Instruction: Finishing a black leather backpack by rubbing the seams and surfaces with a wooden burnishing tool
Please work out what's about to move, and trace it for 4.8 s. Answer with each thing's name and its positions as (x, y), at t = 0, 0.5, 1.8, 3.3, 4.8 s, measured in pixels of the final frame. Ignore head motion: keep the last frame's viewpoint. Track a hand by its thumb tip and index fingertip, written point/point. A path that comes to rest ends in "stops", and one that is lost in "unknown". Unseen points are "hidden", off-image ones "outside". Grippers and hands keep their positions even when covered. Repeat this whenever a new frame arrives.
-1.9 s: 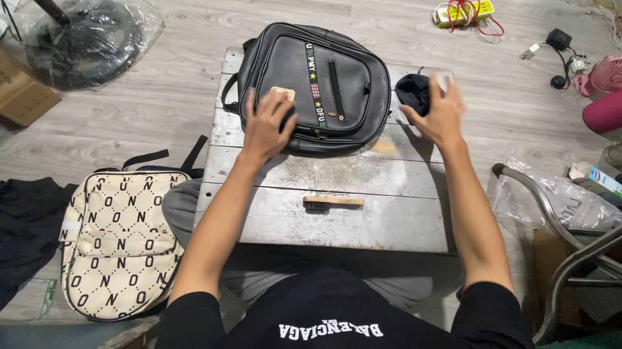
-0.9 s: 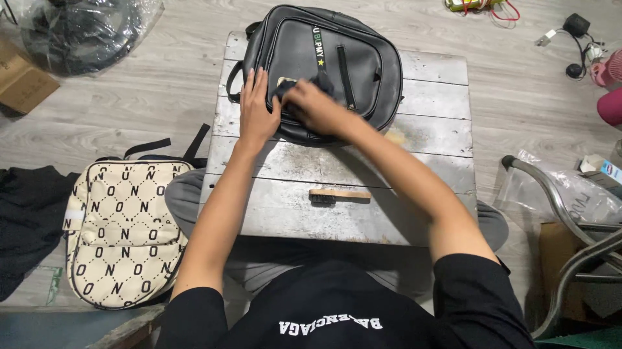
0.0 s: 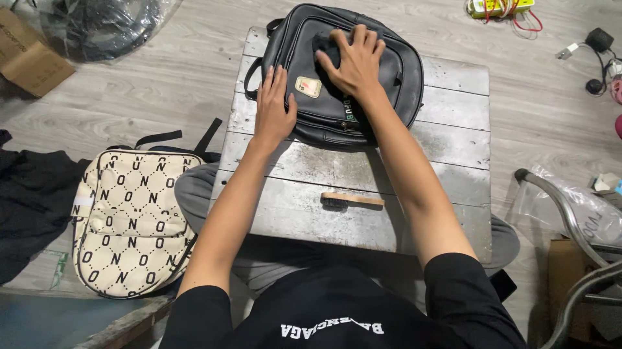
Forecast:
dark cloth: (332, 50) (344, 28) (398, 95) (411, 103) (286, 88)
left hand: (291, 96)/(285, 70) (287, 96)/(284, 70) (288, 96)/(301, 81) (295, 94)/(303, 82) (282, 94)/(268, 55)
right hand: (320, 53)/(333, 37) (319, 22)/(333, 12) (385, 99)/(391, 81) (427, 113)/(416, 95) (286, 99)/(276, 77)

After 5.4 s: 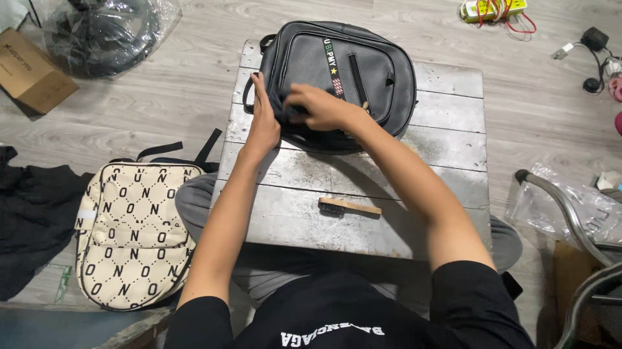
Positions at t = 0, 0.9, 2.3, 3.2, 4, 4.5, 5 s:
black leather backpack: (338, 86) (341, 85) (313, 38) (331, 97) (337, 98) (329, 99) (331, 103)
dark cloth: (294, 111) (458, 115) stops
wooden-handled brush: (349, 207) (349, 207) (383, 153) (415, 126) (407, 151) (401, 145) (394, 172)
left hand: (269, 113)/(256, 77) (353, 130)/(364, 116) (258, 45)/(232, 27) (319, 125)/(321, 107) (274, 164)/(284, 146) (295, 186)/(282, 179) (316, 186)/(318, 175)
right hand: (295, 119)/(286, 109) (380, 180)/(388, 171) (380, 159)/(388, 150) (412, 130)/(425, 131) (398, 149)/(418, 152) (380, 154)/(400, 144) (377, 170)/(400, 167)

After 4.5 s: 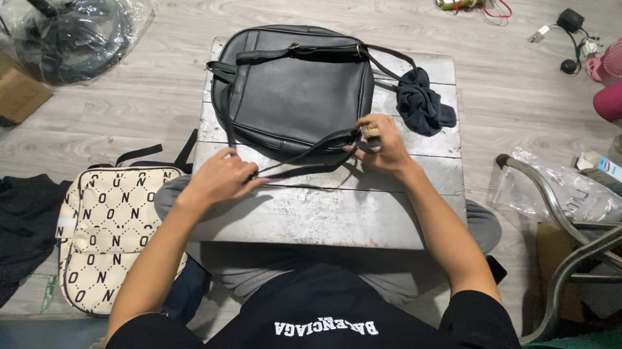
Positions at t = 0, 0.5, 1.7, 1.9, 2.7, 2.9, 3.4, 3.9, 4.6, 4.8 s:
black leather backpack: (293, 93) (294, 97) (305, 97) (299, 97) (297, 97) (298, 97) (309, 85) (316, 90) stops
wooden-handled brush: (372, 137) (365, 163) (350, 169) (349, 168) (348, 169) (346, 168) (379, 126) (360, 134) (348, 153) (350, 139)
left hand: (266, 182)/(253, 176) (286, 182)/(288, 170) (250, 17)/(252, 5) (219, 21)/(232, 4) (353, 60)/(359, 42) (299, 41)/(291, 29) (243, 57)/(229, 60) (285, 114)/(274, 105) (286, 135)/(289, 131) (281, 101)/(272, 74)
right hand: (348, 146)/(366, 135) (344, 162)/(366, 158) (340, 187)/(345, 153) (339, 186)/(348, 156) (338, 184)/(347, 155) (345, 166)/(355, 160) (384, 122)/(385, 110) (359, 142)/(369, 134) (350, 159)/(365, 151) (353, 149)/(355, 141)

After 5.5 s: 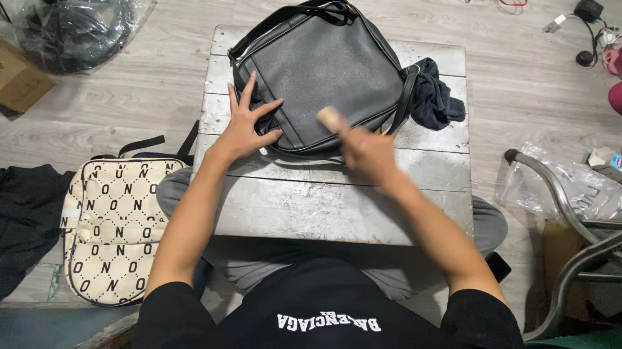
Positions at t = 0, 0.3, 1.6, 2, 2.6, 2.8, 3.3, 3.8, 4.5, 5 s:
wooden-handled brush: (337, 126) (313, 145) (302, 151) (306, 144) (382, 74) (295, 131) (305, 111) (342, 65) (288, 73) (331, 30)
left hand: (281, 137)/(281, 105) (286, 139)/(284, 104) (284, 140)/(282, 104) (284, 140)/(282, 103) (284, 141)/(281, 102) (284, 142)/(281, 104) (284, 142)/(271, 96) (281, 140)/(264, 91) (282, 143)/(254, 87) (280, 141)/(252, 86)
right hand: (342, 140)/(337, 120) (323, 160)/(313, 148) (324, 166)/(306, 150) (328, 150)/(315, 131) (381, 87)/(383, 68) (309, 147)/(297, 129) (317, 131)/(295, 107) (349, 87)/(334, 50) (306, 92)/(290, 65) (340, 52)/(326, 18)

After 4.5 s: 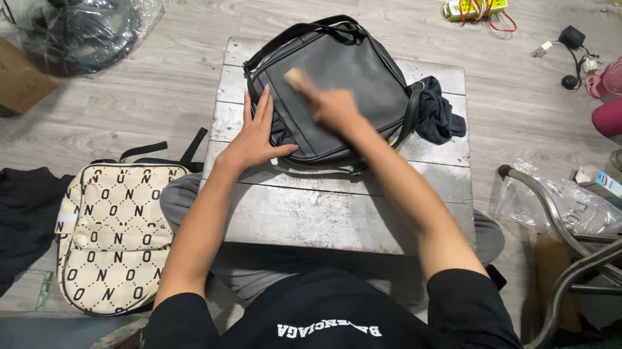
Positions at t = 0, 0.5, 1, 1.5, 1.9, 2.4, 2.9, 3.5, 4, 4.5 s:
wooden-handled brush: (302, 84) (343, 46) (333, 56) (320, 85) (336, 91) (353, 81) (298, 92) (300, 114) (325, 127) (345, 130)
right hand: (318, 103)/(304, 77) (350, 67)/(339, 35) (337, 76)/(335, 42) (324, 100)/(311, 74) (342, 108)/(332, 83) (353, 98)/(345, 72) (301, 108)/(292, 84) (305, 130)/(295, 109) (329, 145)/(320, 122) (349, 145)/(338, 122)

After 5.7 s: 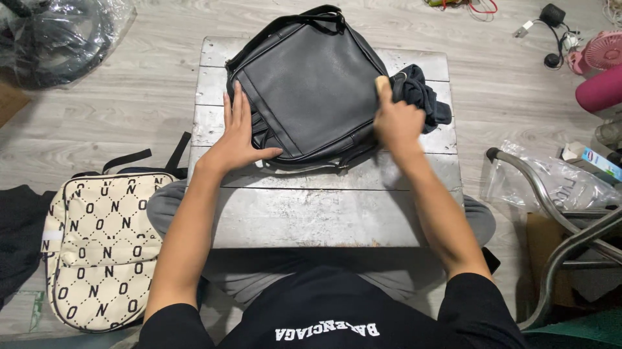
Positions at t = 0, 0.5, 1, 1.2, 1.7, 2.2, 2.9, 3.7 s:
wooden-handled brush: (385, 93) (328, 125) (297, 131) (358, 69) (352, 56) (292, 69) (328, 39) (298, 65)
right hand: (383, 111)/(384, 85) (330, 151)/(331, 137) (313, 146)/(295, 127) (365, 88)/(359, 58) (359, 78)/(353, 41) (302, 93)/(281, 60) (326, 52)/(329, 28) (309, 86)/(305, 76)

